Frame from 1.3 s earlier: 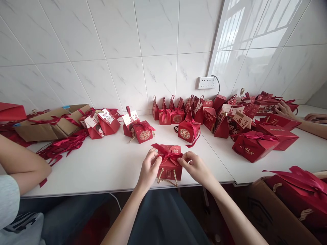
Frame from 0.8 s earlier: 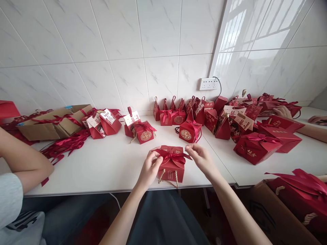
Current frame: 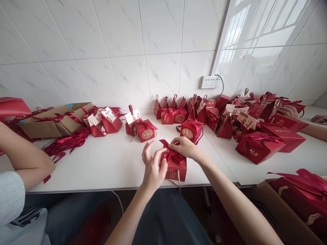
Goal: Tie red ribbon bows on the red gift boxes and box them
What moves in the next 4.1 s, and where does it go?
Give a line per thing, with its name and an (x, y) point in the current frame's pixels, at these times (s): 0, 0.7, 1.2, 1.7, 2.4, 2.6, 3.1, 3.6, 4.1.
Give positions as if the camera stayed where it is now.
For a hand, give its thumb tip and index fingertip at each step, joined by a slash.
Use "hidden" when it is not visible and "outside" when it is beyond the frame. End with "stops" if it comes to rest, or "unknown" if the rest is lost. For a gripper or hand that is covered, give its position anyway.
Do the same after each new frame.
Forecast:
red gift box with ribbon bow and gold rope handles: (174, 164) (175, 163) (175, 163) (174, 163) (173, 162) (173, 162) (173, 162) (174, 162) (166, 166)
left hand: (162, 159)/(167, 152) (163, 159)/(174, 151) (164, 158)/(173, 151) (166, 155)/(165, 152) (164, 153)/(159, 161) (163, 153)/(159, 160) (162, 154)/(162, 159) (158, 152)/(158, 158) (148, 147)/(147, 146)
right hand: (169, 146)/(170, 150) (188, 149)/(191, 155) (176, 141)/(182, 146) (176, 155)/(188, 166) (177, 153)/(184, 162) (181, 153)/(186, 160) (188, 153)/(191, 159) (195, 150)/(190, 156) (198, 156)/(189, 164)

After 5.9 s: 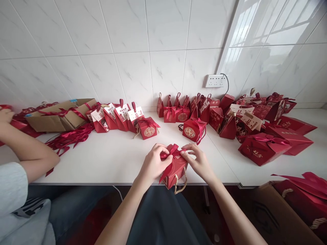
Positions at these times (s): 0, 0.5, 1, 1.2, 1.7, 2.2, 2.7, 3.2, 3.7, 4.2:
left hand: (171, 156)/(169, 156) (171, 155)/(168, 157) (161, 148)/(156, 157) (158, 153)/(155, 162) (155, 158)/(156, 161) (163, 159)/(166, 154) (163, 149)/(170, 150) (167, 151)/(171, 156) (170, 156)/(170, 158) (171, 155)/(171, 158)
right hand: (183, 151)/(183, 152) (192, 152)/(195, 161) (170, 144)/(177, 147) (174, 142)/(179, 148) (184, 143)/(186, 148) (167, 161)/(161, 158) (175, 170)/(167, 170) (163, 170)/(161, 170) (168, 177)/(164, 181) (187, 156)/(187, 152)

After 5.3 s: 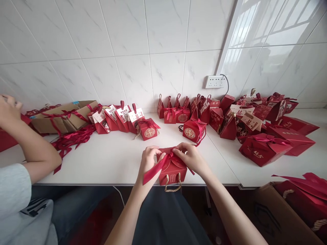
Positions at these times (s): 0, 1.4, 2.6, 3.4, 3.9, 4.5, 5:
left hand: (163, 154)/(161, 158) (159, 151)/(156, 156) (172, 155)/(171, 157) (170, 152)/(168, 155) (172, 157)/(168, 159) stops
right hand: (172, 149)/(176, 154) (168, 170)/(159, 170) (186, 148)/(191, 158) (199, 168)/(202, 182) (172, 152)/(171, 154) (176, 155)/(174, 149) (177, 147)/(179, 155)

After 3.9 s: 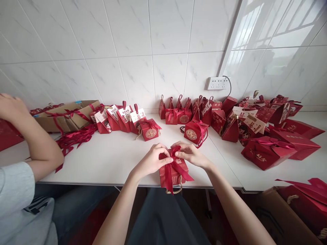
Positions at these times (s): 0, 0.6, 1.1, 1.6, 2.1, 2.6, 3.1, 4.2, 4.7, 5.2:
left hand: (173, 158)/(169, 160) (174, 160)/(170, 161) (173, 160)/(170, 160) (173, 159)/(174, 160) (173, 160)/(175, 161) (169, 154)/(167, 149) (159, 153)/(154, 163) (158, 158)/(155, 168) (164, 156)/(164, 156) (173, 160)/(172, 164)
right hand: (174, 153)/(173, 155) (177, 157)/(175, 150) (179, 149)/(181, 157) (178, 148)/(180, 154) (182, 140)/(180, 146) (177, 154)/(188, 162) (180, 153)/(187, 162) (177, 181)/(179, 168) (172, 183)/(163, 180) (171, 185)/(164, 185)

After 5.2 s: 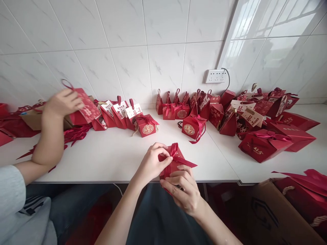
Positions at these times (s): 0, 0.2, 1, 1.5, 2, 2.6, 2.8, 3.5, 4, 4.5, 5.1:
left hand: (170, 156)/(169, 160) (171, 156)/(170, 160) (172, 157)/(170, 160) (170, 154)/(165, 151) (159, 152)/(155, 162) (155, 154)/(154, 165) (157, 154)/(153, 164) (157, 150)/(155, 154) (169, 158)/(169, 149) (163, 170)/(152, 146) (158, 151)/(151, 163)
right hand: (168, 182)/(161, 182) (168, 187)/(160, 188) (189, 167)/(198, 181) (183, 137)/(189, 149) (176, 145)/(179, 154) (186, 150)/(186, 157) (190, 147)/(188, 149) (167, 190)/(162, 191) (191, 173)/(193, 188) (189, 169)/(193, 179) (177, 144)/(184, 154)

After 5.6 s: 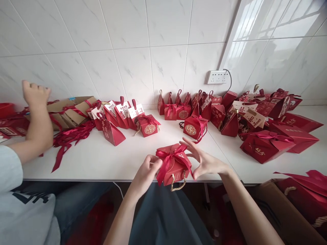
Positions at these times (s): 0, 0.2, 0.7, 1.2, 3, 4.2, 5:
red gift box with ribbon bow and gold rope handles: (173, 165) (174, 163) (186, 158) (197, 164) outside outside hidden
left hand: (160, 159)/(159, 162) (167, 163)/(163, 153) (173, 161)/(174, 163) (206, 194)/(214, 199) (216, 167)/(214, 165) (214, 167)/(215, 163) (141, 146)/(137, 135)
right hand: (191, 174)/(182, 139) (182, 175)/(179, 136) (185, 173)/(205, 138) (195, 178)/(229, 147) unknown

